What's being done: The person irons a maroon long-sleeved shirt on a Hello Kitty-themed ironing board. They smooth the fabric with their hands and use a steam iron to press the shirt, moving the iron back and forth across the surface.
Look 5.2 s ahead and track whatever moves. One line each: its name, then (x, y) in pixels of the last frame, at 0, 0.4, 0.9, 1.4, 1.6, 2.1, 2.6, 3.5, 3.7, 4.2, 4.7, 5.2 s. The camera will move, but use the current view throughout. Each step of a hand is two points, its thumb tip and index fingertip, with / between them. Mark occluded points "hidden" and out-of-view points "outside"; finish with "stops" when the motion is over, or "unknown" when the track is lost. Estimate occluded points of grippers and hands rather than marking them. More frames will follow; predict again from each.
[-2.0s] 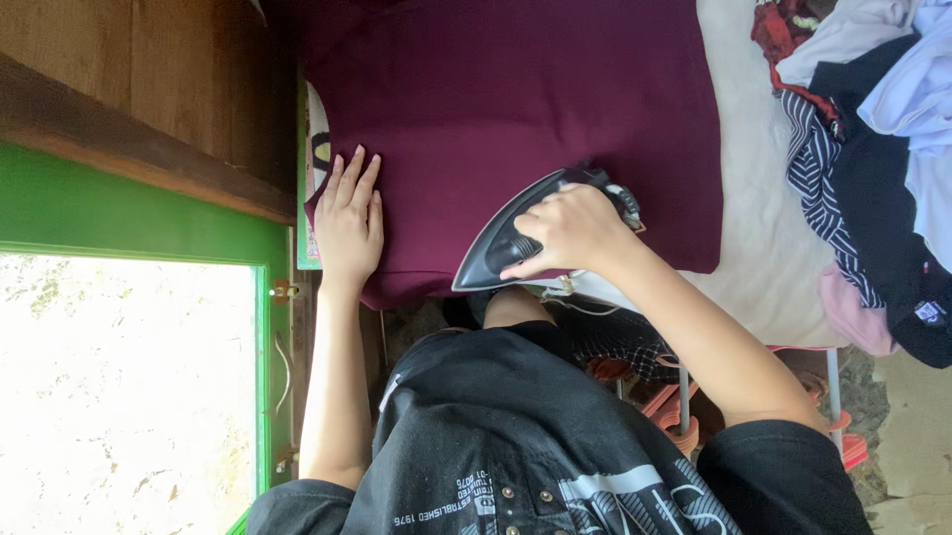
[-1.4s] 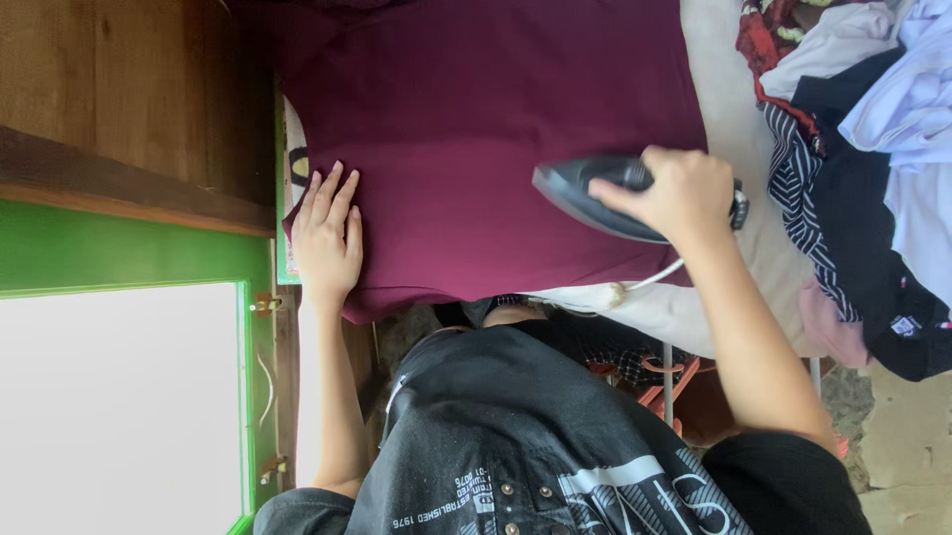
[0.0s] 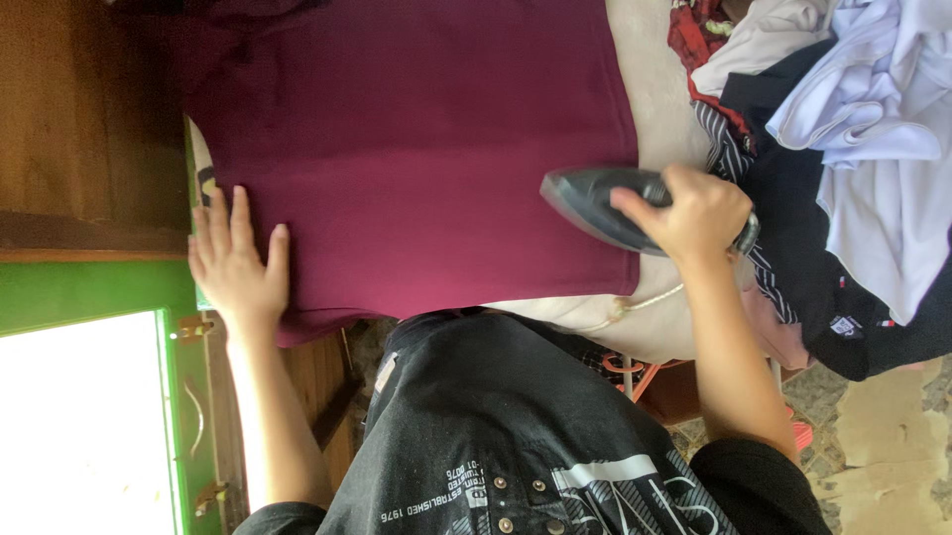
black and grey clothes iron: (646, 211) (635, 205) (609, 215) (609, 239) (612, 244) (585, 250) (536, 234) (459, 257) (432, 244) (403, 246) (352, 225) (321, 211)
left hand: (287, 224)/(238, 185) (271, 224)/(228, 189) (267, 226)/(225, 191) (266, 230)/(224, 195) (265, 229)/(222, 194) (267, 229)/(221, 194) (277, 234)/(232, 196) (257, 245)/(234, 206) (253, 245)/(231, 206) (243, 248)/(227, 209) (226, 246)/(221, 212) (216, 248)/(215, 215)
right hand: (611, 195)/(668, 198) (609, 165)/(658, 187) (580, 197)/(631, 204) (577, 248)/(623, 237) (579, 245)/(629, 240) (551, 259)/(600, 247) (503, 225)/(554, 234) (414, 302)/(474, 264) (382, 262)/(450, 240) (367, 289)/(402, 238) (299, 239)/(356, 210) (260, 216)/(320, 196)

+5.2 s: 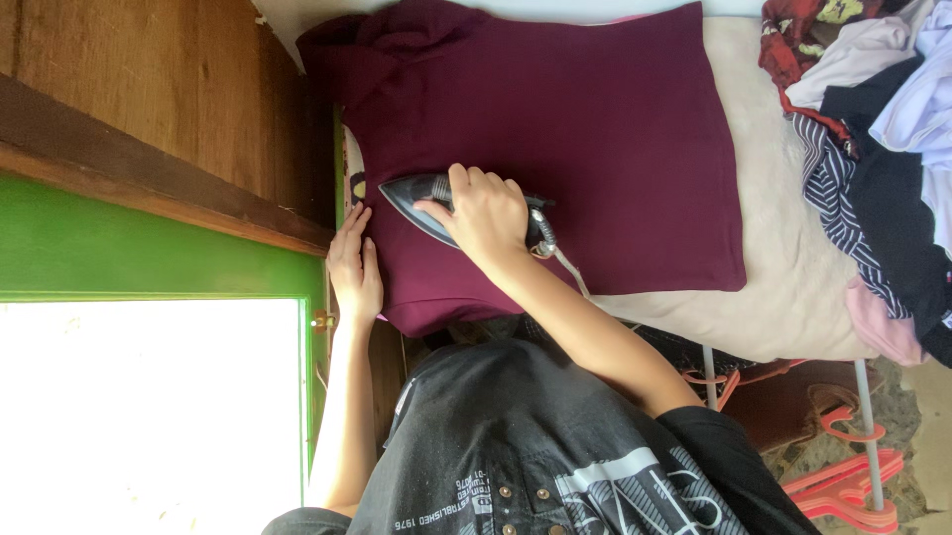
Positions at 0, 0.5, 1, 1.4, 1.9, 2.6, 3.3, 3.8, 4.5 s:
black and grey clothes iron: (464, 210) (475, 247) (551, 217) (675, 195) (716, 207) (724, 210) (732, 266) (729, 240) (685, 240)
left hand: (367, 239)/(368, 210) (376, 217)/(381, 193) (436, 215)/(420, 174) (437, 215)/(422, 175) (421, 226)/(389, 189) (417, 226)/(387, 192) (413, 227)/(384, 195) (409, 225)/(383, 195) (410, 229)/(389, 201)
right hand: (413, 212)/(464, 197) (432, 280)/(465, 241) (508, 204)/(556, 197) (640, 166)/(695, 172) (680, 200)/(746, 193) (690, 209)/(746, 201) (703, 281)/(740, 262) (691, 236)/(746, 235) (646, 246)/(703, 237)

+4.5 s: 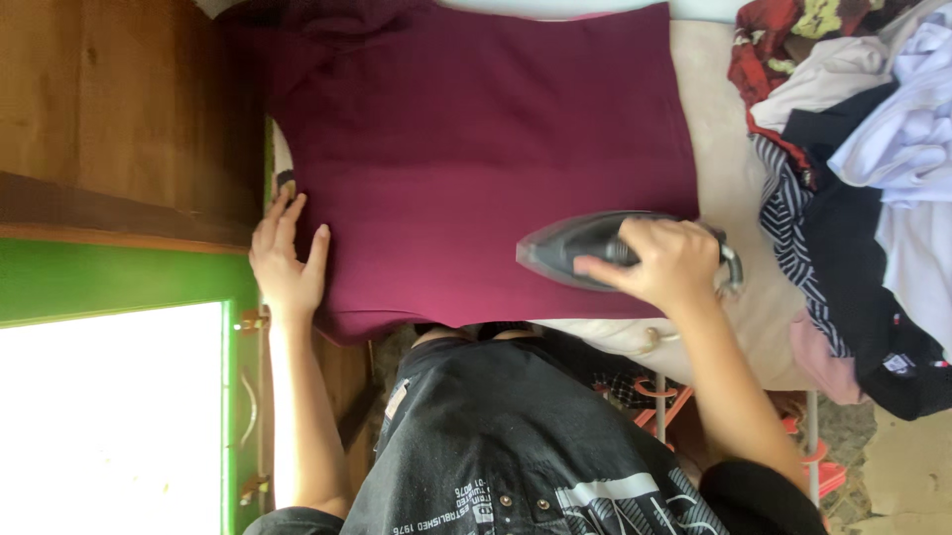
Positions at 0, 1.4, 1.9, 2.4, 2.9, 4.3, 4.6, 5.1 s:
black and grey clothes iron: (617, 253) (492, 253) (450, 228) (418, 224) (396, 239) (389, 222) (428, 255) (568, 195)
left hand: (323, 227)/(300, 195) (305, 225)/(304, 194) (300, 225)/(300, 195) (300, 223)/(299, 194) (298, 227)/(298, 196) (271, 206)/(278, 180) (332, 197)/(345, 179) (368, 206)/(352, 164)
right hand: (577, 257)/(636, 250) (447, 269)/(501, 244) (399, 228)/(459, 218) (361, 228)/(422, 205) (346, 249)/(391, 214) (338, 234)/(390, 203) (381, 281)/(421, 241) (524, 166)/(581, 170)

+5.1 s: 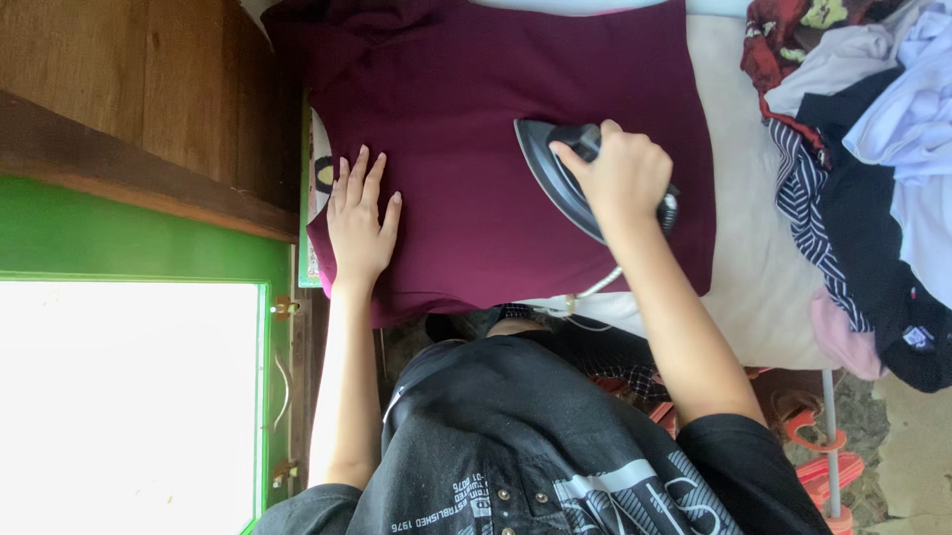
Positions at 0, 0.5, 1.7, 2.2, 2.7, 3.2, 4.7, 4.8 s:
black and grey clothes iron: (589, 178) (656, 189) (710, 222) (669, 212) (607, 220) (547, 264) (694, 211) (692, 194)
right hand: (547, 152)/(601, 154) (622, 169)/(679, 169) (673, 231)/(732, 215) (628, 200)/(679, 198) (558, 209)/(611, 206) (508, 308)/(547, 265) (650, 201)/(716, 192) (653, 174)/(719, 172)

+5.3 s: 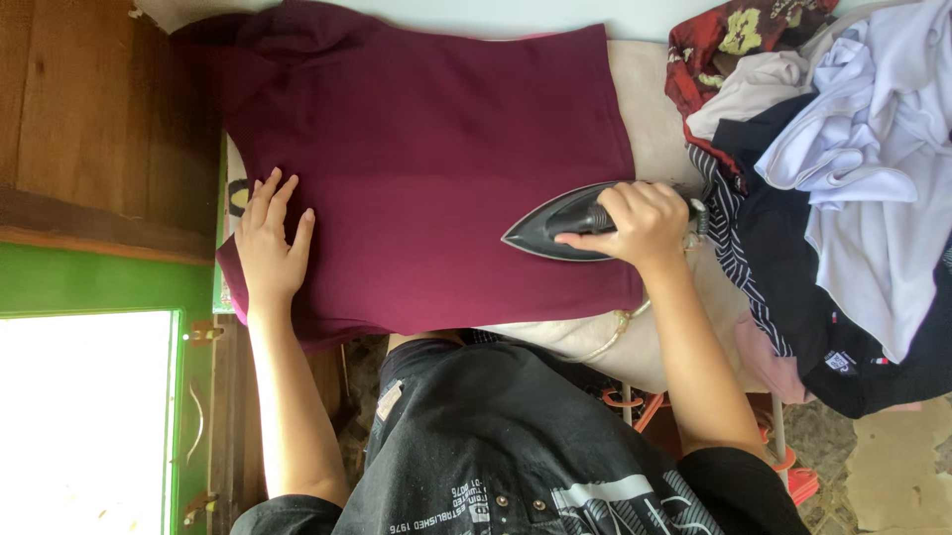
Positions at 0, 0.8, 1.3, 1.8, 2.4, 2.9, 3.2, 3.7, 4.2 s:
black and grey clothes iron: (598, 223) (601, 273) (616, 248) (575, 236) (508, 227) (442, 249) (431, 227) (373, 225) (359, 210)
left hand: (310, 211)/(293, 177) (308, 210)/(292, 178) (296, 229)/(302, 214) (289, 243)/(279, 210) (279, 242)/(273, 211) (279, 241)/(275, 211) (278, 240)/(273, 210) (271, 238)/(265, 207) (268, 243)/(251, 202)
right hand: (556, 226)/(619, 211) (563, 284)/(614, 267) (576, 220)/(633, 235) (535, 216)/(590, 223) (461, 206)/(521, 213) (396, 256)/(451, 232) (379, 219)/(439, 212) (316, 222)/(381, 207) (305, 208)/(363, 186)

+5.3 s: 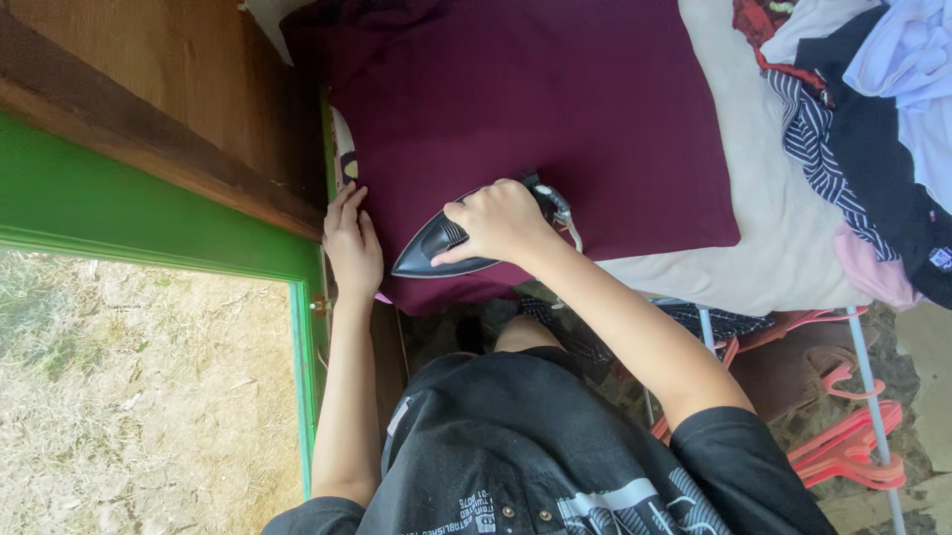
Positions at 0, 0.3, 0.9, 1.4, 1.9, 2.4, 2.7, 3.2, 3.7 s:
black and grey clothes iron: (473, 232) (494, 184) (551, 172) (559, 199) (549, 188) (591, 205) (657, 174) (680, 198) (711, 191)
left hand: (361, 213)/(362, 188) (395, 200)/(398, 167) (406, 200)/(397, 164) (408, 202)/(399, 167) (404, 201)/(396, 167) (402, 197)/(395, 163) (406, 198)/(398, 164) (440, 205)/(442, 174) (549, 214)/(540, 174)
right hand: (434, 264)/(470, 218) (442, 176)/(495, 166) (505, 157)/(561, 148) (524, 207)/(570, 181) (512, 155)/(556, 169) (556, 210)/(590, 190) (625, 145)/(663, 150) (650, 187)/(691, 179) (673, 186)/(719, 173)

